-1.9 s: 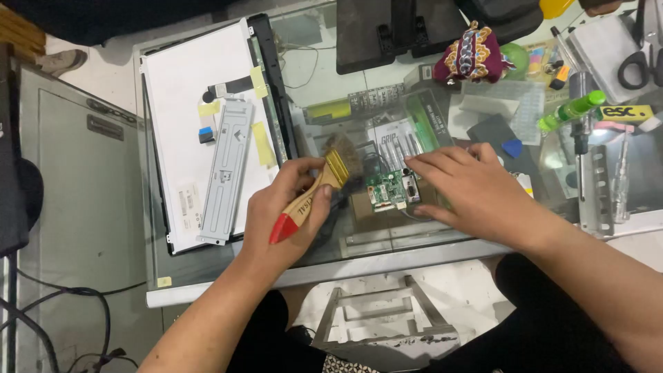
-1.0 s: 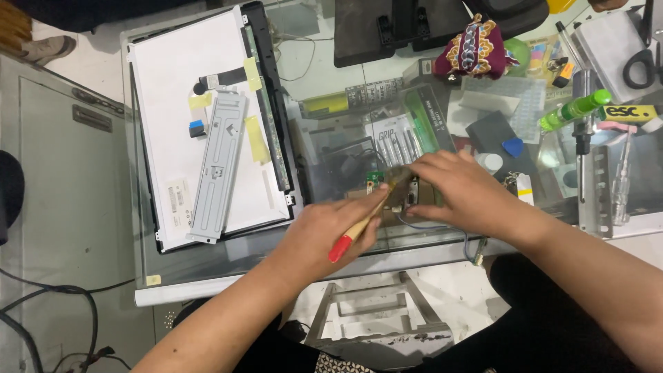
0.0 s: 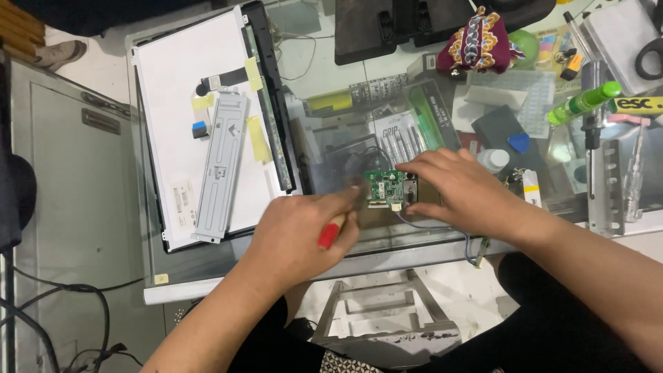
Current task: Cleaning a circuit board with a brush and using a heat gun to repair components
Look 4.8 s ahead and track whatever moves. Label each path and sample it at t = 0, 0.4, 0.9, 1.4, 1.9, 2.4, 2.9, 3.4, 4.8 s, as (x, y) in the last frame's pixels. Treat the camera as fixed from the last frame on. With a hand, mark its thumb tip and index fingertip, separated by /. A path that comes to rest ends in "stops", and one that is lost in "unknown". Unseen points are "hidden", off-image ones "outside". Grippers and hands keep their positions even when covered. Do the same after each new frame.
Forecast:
wooden paintbrush with red tip: (340, 220) (301, 223) (334, 234) (339, 230) (338, 230) (340, 228) (285, 218) (349, 211) (307, 185)
green controller circuit board: (391, 190) (401, 185) (409, 197) (404, 203) (403, 203) (400, 205) (403, 186) (405, 168) (411, 169)
narrow green circuit strip with cable: (482, 251) (480, 249) (449, 294) (453, 293) (455, 290) (451, 288) (472, 225) (453, 227) (449, 231)
left hand: (355, 222)/(359, 208) (319, 219)/(326, 223) (376, 224)/(383, 195) (378, 219)/(381, 218) (375, 218)/(381, 217) (374, 215)/(378, 216) (241, 184)/(291, 188) (352, 227)/(369, 191) (317, 202)/(314, 162)
right hand: (410, 211)/(401, 170) (417, 202)/(410, 167) (421, 232)/(427, 167) (416, 239)/(421, 175) (415, 241)/(416, 175) (413, 244)/(414, 176) (426, 212)/(415, 161) (419, 200)/(406, 152) (434, 198)/(418, 170)

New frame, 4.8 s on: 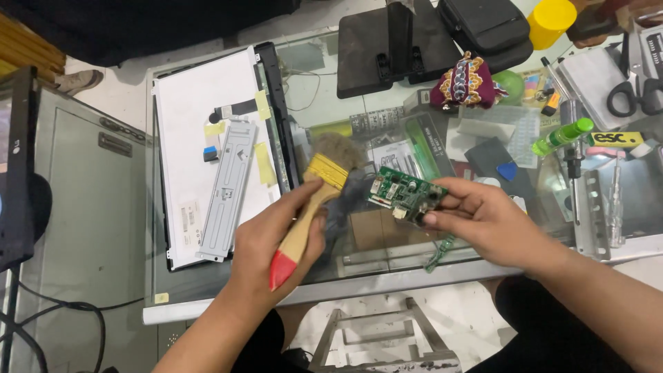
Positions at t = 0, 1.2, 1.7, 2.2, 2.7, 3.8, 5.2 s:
wooden paintbrush with red tip: (311, 207) (331, 252) (338, 249) (343, 268) (350, 274) (365, 275) (326, 264)
green controller circuit board: (406, 195) (431, 175) (415, 212) (415, 217) (413, 244) (416, 249) (495, 158)
narrow green circuit strip with cable: (440, 252) (422, 248) (345, 306) (361, 311) (372, 315) (377, 317) (400, 302)
left hand: (319, 222)/(318, 186) (346, 249)/(366, 238) (378, 234)/(378, 229) (394, 256)/(394, 257) (406, 268)/(405, 274) (393, 271)/(361, 282) (367, 247)/(383, 255)
right hand: (428, 222)/(412, 196) (439, 206)/(433, 156) (421, 253)/(428, 211) (418, 236)/(401, 206) (412, 237)/(376, 216) (421, 257)/(408, 235) (495, 164)/(496, 160)

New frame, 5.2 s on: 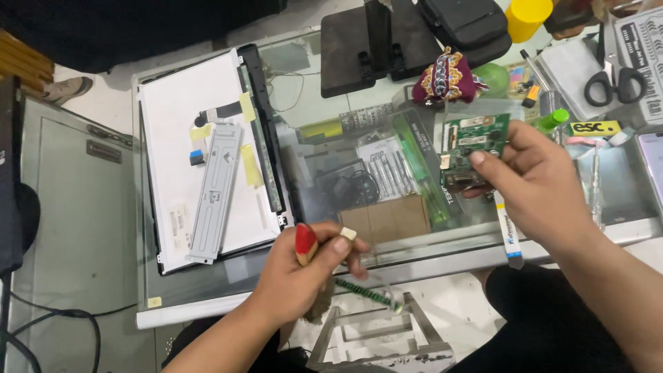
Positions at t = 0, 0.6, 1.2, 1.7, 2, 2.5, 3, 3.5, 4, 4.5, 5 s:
wooden paintbrush with red tip: (309, 261) (286, 215) (321, 251) (322, 257) (320, 252) (321, 251) (319, 250) (316, 247) (318, 243) (315, 234) (305, 222)
green controller circuit board: (472, 150) (443, 156) (397, 228) (394, 234) (396, 230) (394, 231) (393, 231) (388, 229) (386, 222) (367, 200) (353, 188)
narrow green circuit strip with cable: (368, 293) (308, 212) stops
left hand: (347, 242)/(365, 250) (302, 188)/(275, 141) (363, 240)/(365, 235) (368, 256)/(369, 245) (364, 245)/(366, 239) (365, 246)/(363, 241) (363, 242)/(362, 241) (359, 238)/(361, 241) (358, 231)/(357, 227) (352, 223)/(345, 194) (341, 207)/(333, 198)
right hand: (473, 157)/(474, 152) (441, 162)/(438, 149) (411, 238)/(386, 212) (408, 236)/(379, 198) (413, 240)/(399, 229) (410, 240)/(387, 218) (410, 243)/(386, 222) (405, 237)/(379, 213) (406, 246)/(382, 214) (404, 212)/(388, 182) (414, 169)/(386, 177)

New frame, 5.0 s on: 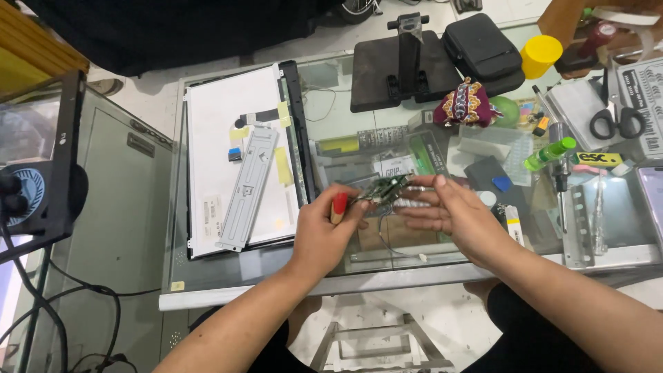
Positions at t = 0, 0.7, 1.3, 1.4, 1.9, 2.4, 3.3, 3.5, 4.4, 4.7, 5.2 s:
wooden paintbrush with red tip: (337, 216) (351, 254) (331, 211) (279, 213) (361, 295) (328, 327) (315, 224) (349, 233) (314, 214) (300, 221) (321, 217)
green controller circuit board: (381, 191) (362, 219) (375, 203) (328, 172) (402, 316) (376, 346) (357, 204) (376, 232) (379, 220) stops
narrow green circuit strip with cable: (359, 205) (359, 205) (351, 211) (350, 212) (382, 149) (213, 136) (234, 152) stops
small green flip-cap bottle: (549, 153) (549, 153) (549, 153) (549, 153) (549, 153) (549, 153) (549, 153) (549, 153) (549, 153) (549, 153) (506, 182)
left hand: (370, 205)/(364, 197) (393, 253)/(389, 239) (361, 219)/(351, 202) (314, 190)/(313, 185) (374, 319)/(366, 305) (339, 363)/(368, 337) (348, 223)/(345, 204) (373, 249)/(360, 229) (336, 185)/(341, 165) (312, 182)/(332, 175) (347, 206)/(359, 204)
right hand: (437, 177)/(408, 185) (387, 219)/(380, 227) (398, 191)/(381, 201) (395, 192)/(377, 187) (418, 170)/(409, 153) (269, 149)/(241, 132) (515, 161)/(512, 141) (541, 159)/(541, 153) (448, 244)/(446, 233) (561, 140)/(586, 112) (502, 183)/(494, 177)

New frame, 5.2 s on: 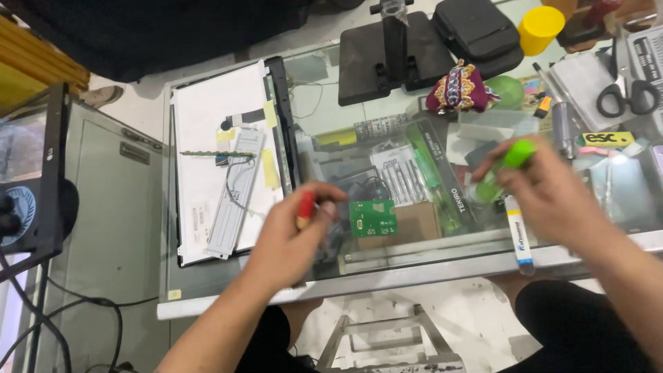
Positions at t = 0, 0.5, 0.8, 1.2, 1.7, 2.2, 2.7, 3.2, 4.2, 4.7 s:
wooden paintbrush with red tip: (304, 220) (366, 257) (359, 259) (284, 228) (353, 229) (358, 231) (354, 228) (362, 237) (309, 196) (345, 229)
green controller circuit board: (373, 218) (373, 218) (373, 218) (373, 218) (377, 219) (390, 225) (384, 217) (388, 231) (392, 229) (395, 232)
small green flip-cap bottle: (503, 170) (419, 265) (423, 271) (431, 197) (417, 208) (406, 214) (451, 150) (455, 144) stops
left hand: (331, 207)/(344, 204) (402, 251)/(418, 227) (393, 236)/(409, 230) (303, 204)/(321, 194) (360, 245)/(357, 201) (377, 251)/(370, 204) (381, 243)/(364, 200) (382, 255)/(375, 202) (313, 190)/(321, 180) (363, 227)/(370, 208)
right hand: (499, 171)/(490, 165) (419, 255)/(396, 275) (416, 258)/(399, 279) (422, 211)/(415, 205) (410, 220)/(399, 197) (407, 219)/(395, 207) (451, 162)/(453, 149) (456, 158)/(466, 118) (399, 252)/(399, 210) (401, 252)/(398, 212)

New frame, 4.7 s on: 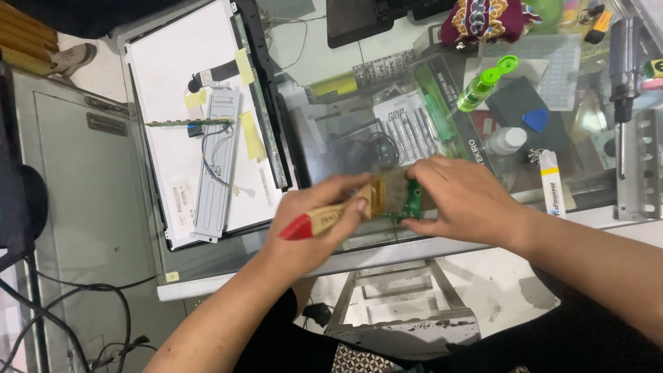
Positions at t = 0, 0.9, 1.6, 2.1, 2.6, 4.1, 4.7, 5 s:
wooden paintbrush with red tip: (342, 210) (337, 201) (353, 202) (354, 203) (349, 199) (257, 160) (316, 162) (304, 157)
green controller circuit board: (404, 199) (396, 194) (400, 194) (402, 193) (394, 191) (364, 122) (395, 133) (384, 141)
left hand: (364, 207)/(372, 181) (355, 183)/(362, 174) (374, 195)/(381, 188) (398, 203)/(388, 196) (372, 185)/(366, 187) (260, 136)/(280, 129) (325, 158)/(331, 124) (326, 159)/(309, 117)
right hand: (411, 223)/(407, 177) (410, 221)/(407, 176) (409, 222)/(407, 176) (403, 222)/(408, 172) (405, 220)/(409, 172) (378, 91)/(372, 80) (418, 105)/(397, 106) (408, 104)/(368, 120)

